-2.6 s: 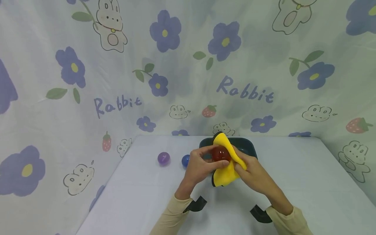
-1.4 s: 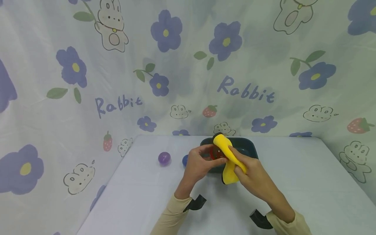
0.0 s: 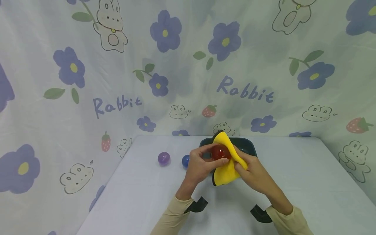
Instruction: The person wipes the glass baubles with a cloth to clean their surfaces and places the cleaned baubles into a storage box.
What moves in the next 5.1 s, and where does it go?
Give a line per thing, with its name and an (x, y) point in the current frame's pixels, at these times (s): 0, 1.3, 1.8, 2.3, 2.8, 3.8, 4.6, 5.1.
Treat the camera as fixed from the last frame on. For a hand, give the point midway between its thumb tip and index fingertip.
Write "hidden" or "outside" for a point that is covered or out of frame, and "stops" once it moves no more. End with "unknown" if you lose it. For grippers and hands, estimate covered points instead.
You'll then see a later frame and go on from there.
red glass bauble: (220, 153) (216, 156) (221, 159) (225, 159) (223, 155) (219, 152) (221, 151) (218, 145)
yellow cleaning cloth: (231, 159) (227, 155) (228, 155) (234, 158) (233, 161) (232, 162) (238, 154) (253, 138)
left hand: (219, 152) (218, 159) (223, 162) (223, 159) (221, 155) (215, 151) (216, 153) (212, 147)
right hand: (226, 156) (226, 159) (226, 157) (228, 156) (228, 156) (229, 156) (240, 145) (261, 135)

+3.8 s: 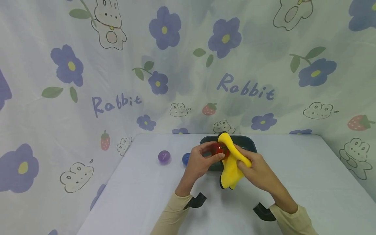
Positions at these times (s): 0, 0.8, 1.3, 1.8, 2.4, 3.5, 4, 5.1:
red glass bauble: (219, 150) (221, 149) (218, 143) (216, 143) (216, 148) (219, 155) stops
yellow cleaning cloth: (232, 161) (238, 152) (253, 136) (257, 134) (258, 132) (256, 133) (255, 134) (252, 135)
left hand: (216, 149) (216, 151) (212, 146) (210, 143) (210, 149) (214, 156) (205, 144) (182, 160)
right hand: (229, 154) (241, 144) (261, 133) (268, 132) (269, 132) (266, 132) (265, 132) (261, 133)

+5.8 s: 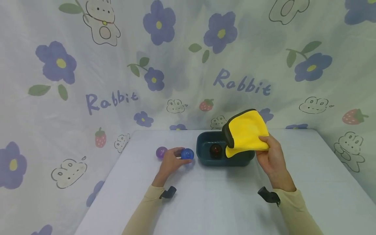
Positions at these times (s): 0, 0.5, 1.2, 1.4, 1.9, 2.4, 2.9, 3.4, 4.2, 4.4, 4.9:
blue glass bauble: (187, 155) (196, 148) (215, 146) (219, 147) (217, 147) (219, 150) (217, 144) (215, 142) (218, 146) (219, 147) (221, 150)
yellow cleaning cloth: (246, 133) (243, 135) (238, 139) (237, 140) (229, 145) (227, 147) (227, 148) (225, 147) (219, 143) (221, 144) (229, 147)
left hand: (182, 155) (191, 150) (210, 147) (214, 148) (213, 149) (216, 151) (213, 145) (212, 142) (215, 150) stops
right hand: (253, 130) (250, 131) (241, 135) (238, 136) (224, 144) (222, 146) (223, 147) (223, 147) (220, 150) (222, 149) (226, 146)

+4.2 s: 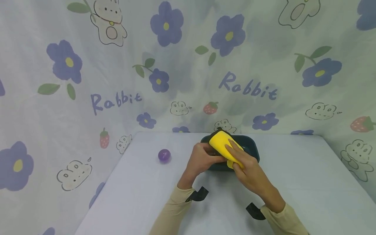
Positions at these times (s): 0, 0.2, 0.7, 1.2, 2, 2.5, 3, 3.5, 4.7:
blue glass bauble: (223, 150) (224, 151) (226, 154) (224, 147) (219, 151) (229, 156) (226, 149) (221, 146) (227, 155)
yellow cleaning cloth: (224, 147) (226, 148) (235, 151) (232, 155) (228, 148) (233, 149) (235, 153) (232, 155) (232, 151)
left hand: (220, 154) (222, 157) (223, 155) (219, 147) (221, 153) (226, 157) (222, 151) (218, 145) (225, 157)
right hand: (225, 154) (227, 153) (232, 150) stops

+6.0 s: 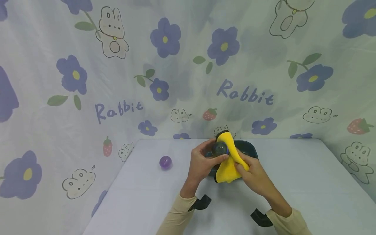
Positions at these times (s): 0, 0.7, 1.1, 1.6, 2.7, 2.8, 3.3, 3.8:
blue glass bauble: (220, 149) (219, 156) (228, 159) (226, 154) (220, 151) (220, 152) (221, 157) (226, 160)
left hand: (217, 149) (221, 158) (226, 160) (222, 155) (216, 150) (217, 152) (221, 158) (224, 161)

